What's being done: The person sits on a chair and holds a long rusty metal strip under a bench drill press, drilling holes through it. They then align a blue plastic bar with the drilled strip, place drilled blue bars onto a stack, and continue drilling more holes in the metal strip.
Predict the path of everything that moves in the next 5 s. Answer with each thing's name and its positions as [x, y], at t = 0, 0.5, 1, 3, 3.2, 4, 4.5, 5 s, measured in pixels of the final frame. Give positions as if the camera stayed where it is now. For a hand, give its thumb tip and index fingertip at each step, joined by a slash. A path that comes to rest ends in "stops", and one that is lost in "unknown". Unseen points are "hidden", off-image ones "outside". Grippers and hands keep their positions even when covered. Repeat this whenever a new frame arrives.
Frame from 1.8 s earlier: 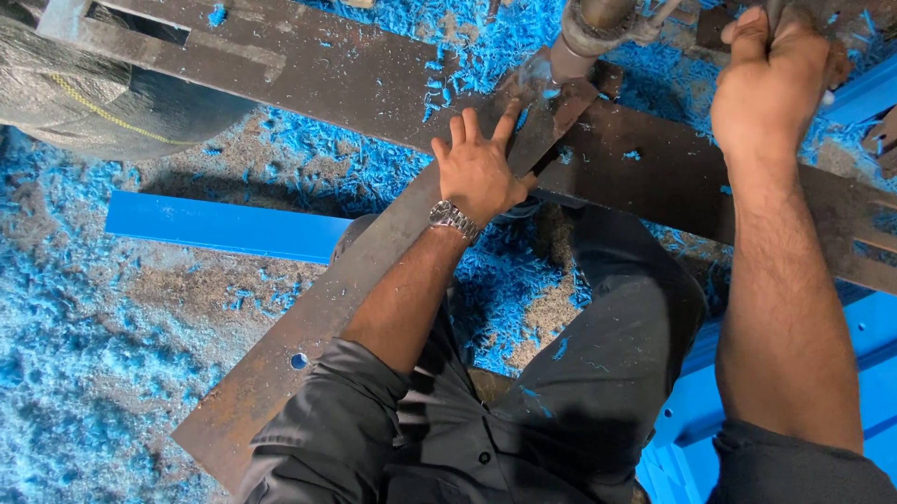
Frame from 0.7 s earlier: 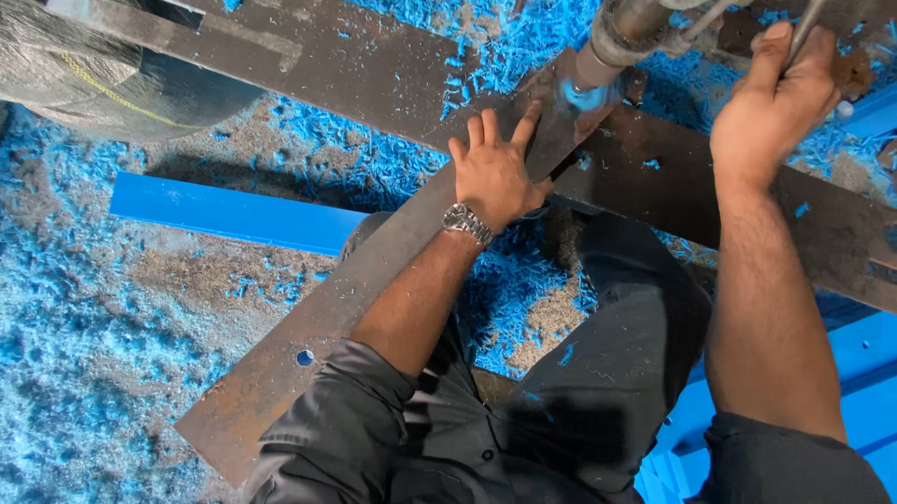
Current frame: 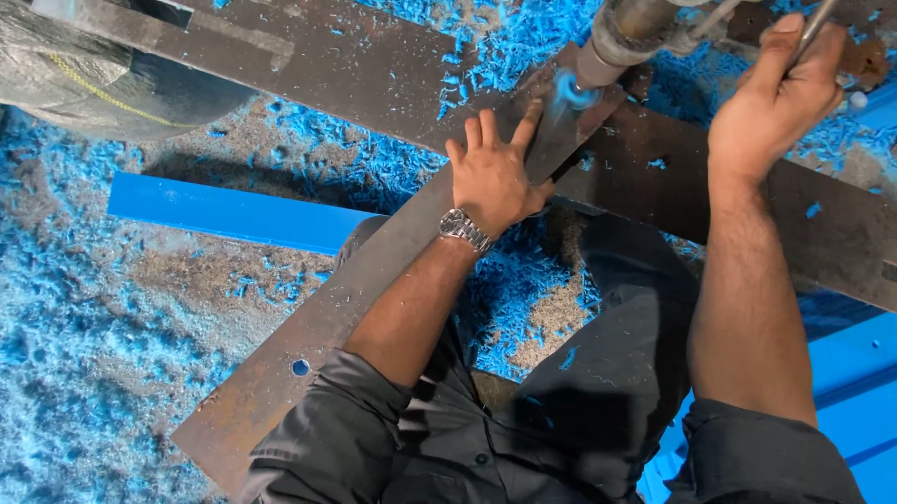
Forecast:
long rusty metal strip: [392, 263] [393, 269] [395, 264] [398, 263] [400, 271] [427, 336] [445, 341] [426, 323]
drill press feed handle: [816, 25] [808, 32] [809, 33] [777, 76] [780, 69] [723, 130] hidden hidden
left hand: [550, 194]/[533, 99] [550, 199]/[535, 105] [549, 197]/[534, 103] [550, 199]/[536, 110] [551, 212]/[542, 124] [568, 397]/[631, 345] [632, 459]/[680, 402] [650, 377]/[647, 360]
right hand: [791, 32]/[773, 49] [785, 32]/[770, 43] [791, 13]/[769, 46] outside outside [778, 395]/[758, 388] [736, 367]/[714, 358] [720, 358]/[700, 353]

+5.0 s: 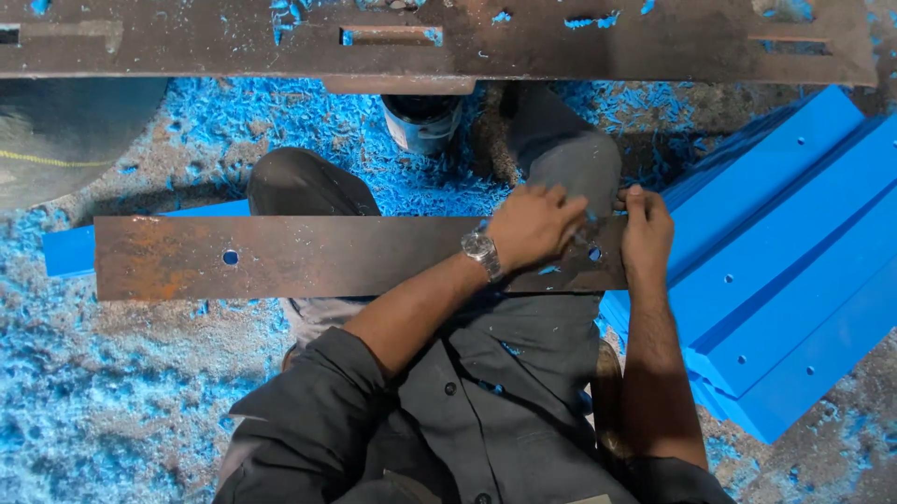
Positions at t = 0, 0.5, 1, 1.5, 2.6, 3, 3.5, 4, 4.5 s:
long rusty metal strip: [364, 256] [364, 256] [431, 269] [414, 269] [407, 216] [397, 210] stops
left hand: [572, 223]/[566, 211] [579, 254]/[587, 215] [192, 172]/[171, 166] [95, 277]/[99, 285] [131, 213]/[141, 248] [154, 223]/[126, 217] [205, 221]/[180, 216] [205, 224]/[175, 219] [204, 228]/[174, 220]
right hand: [634, 188]/[622, 195] [637, 186]/[623, 197] [652, 238]/[664, 252] [634, 238]/[641, 249] [636, 170]/[650, 194] [563, 209]/[596, 147] [526, 223]/[569, 151] [478, 242]/[513, 172] [467, 243]/[509, 175]

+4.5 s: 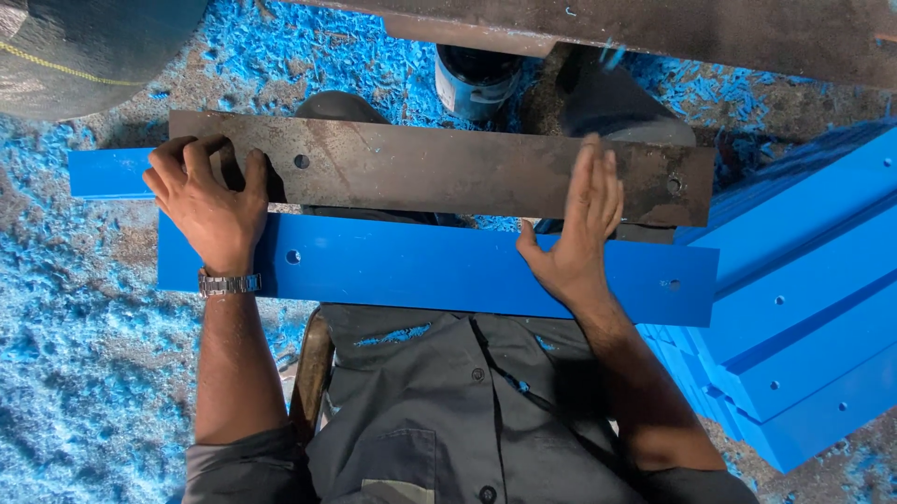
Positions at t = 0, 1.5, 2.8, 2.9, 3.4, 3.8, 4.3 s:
long rusty metal strip: [443, 171] [447, 166] [447, 166] [447, 166] [447, 166] [447, 166] [505, 190]
blue plastic bar: [439, 267] [766, 325] [791, 261] [810, 256] [850, 221] [775, 239] [775, 239]
left hand: [251, 166]/[222, 153] [846, 330]/[830, 263] [727, 303]/[716, 253] [724, 301]/[716, 252] [726, 293]/[718, 250] [619, 301]/[623, 277] [338, 265]/[328, 260]
right hand: [522, 222]/[589, 154] [658, 470]/[642, 446] [659, 368]/[628, 360] [686, 346]/[659, 333] [682, 321]/[669, 311] [690, 283]/[680, 285] [424, 191]/[433, 143]

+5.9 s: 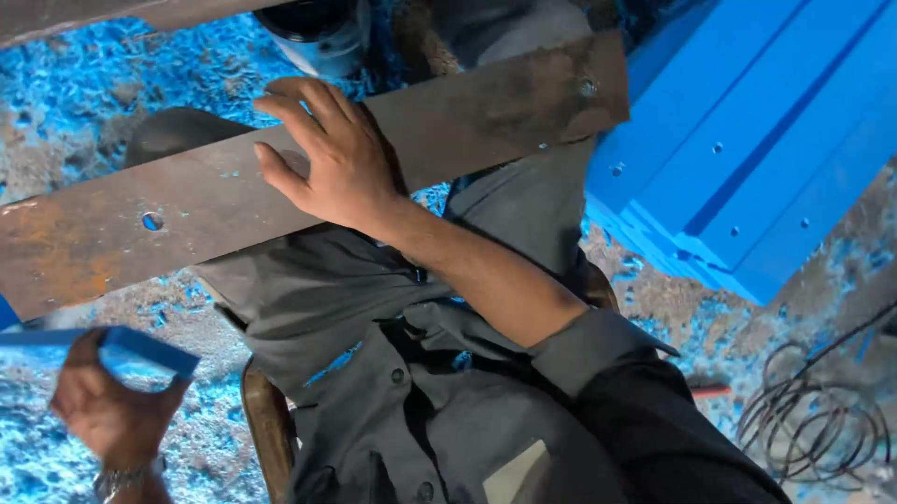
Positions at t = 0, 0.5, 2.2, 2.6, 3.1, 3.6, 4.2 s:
long rusty metal strip: [315, 175] [314, 150] [308, 144] [308, 144] [316, 146] [385, 172] [416, 200]
blue plastic bar: [105, 343] [111, 363] [361, 241] [374, 221] [374, 233] [374, 233] [396, 231]
left hand: [194, 374]/[111, 345] [185, 377]/[90, 319] [142, 270]/[107, 269] [90, 332]/[71, 340] [54, 257]/[59, 266] [68, 300]/[81, 307] [129, 319]/[129, 327]
right hand: [263, 150]/[265, 103] [254, 221]/[256, 185] [593, 96]/[583, 101] [610, 62]/[610, 71] [570, 17]/[582, 28] [673, 33]/[671, 39] [684, 66]/[676, 67]

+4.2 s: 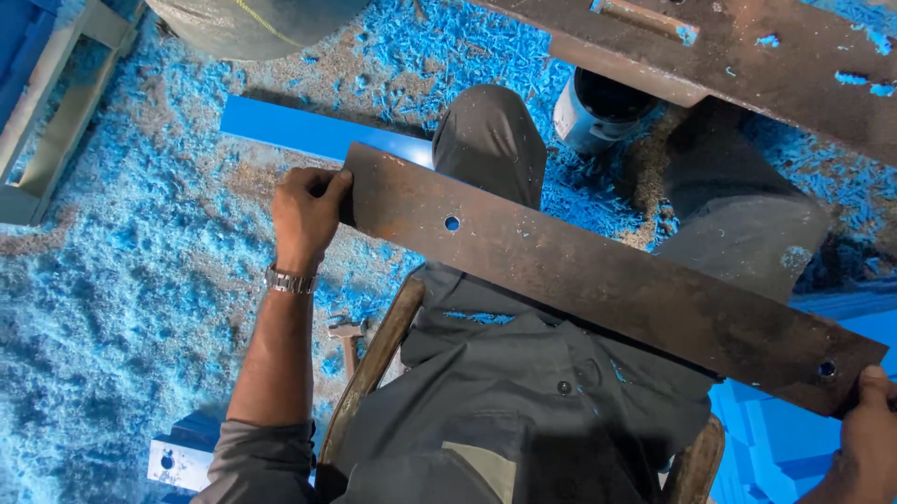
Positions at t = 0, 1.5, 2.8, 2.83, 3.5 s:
long rusty metal strip: [596, 280] [562, 264] [529, 261] [533, 265] [520, 229]
left hand: [345, 175]/[333, 177] [325, 136]/[314, 150] [304, 125]/[301, 149] [305, 126]/[303, 158] [250, 163]/[248, 203]
right hand: [875, 375]/[861, 367] [846, 332]/[820, 343] [814, 313]/[778, 336] [822, 321]/[776, 338] [804, 264]/[767, 274]

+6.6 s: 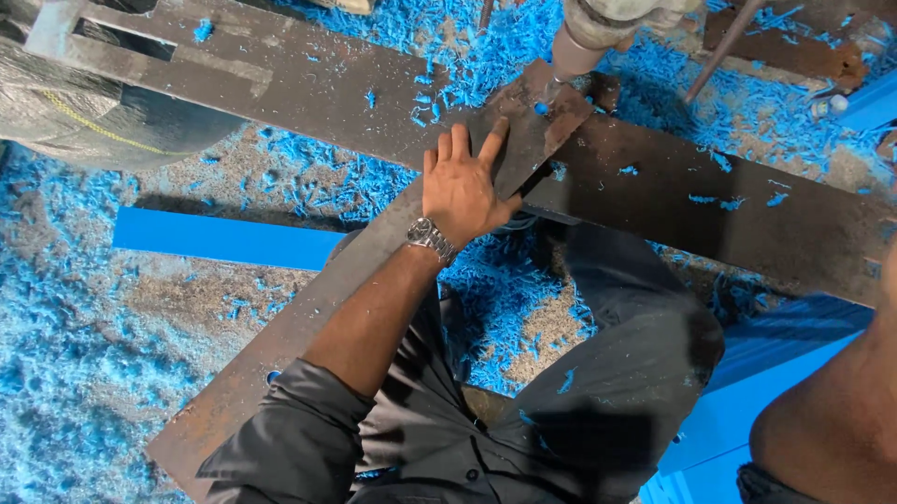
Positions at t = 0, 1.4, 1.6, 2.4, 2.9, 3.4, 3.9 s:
drill press feed handle: [722, 49] [725, 101] [722, 99] [718, 86] [724, 81] [725, 72] [727, 62]

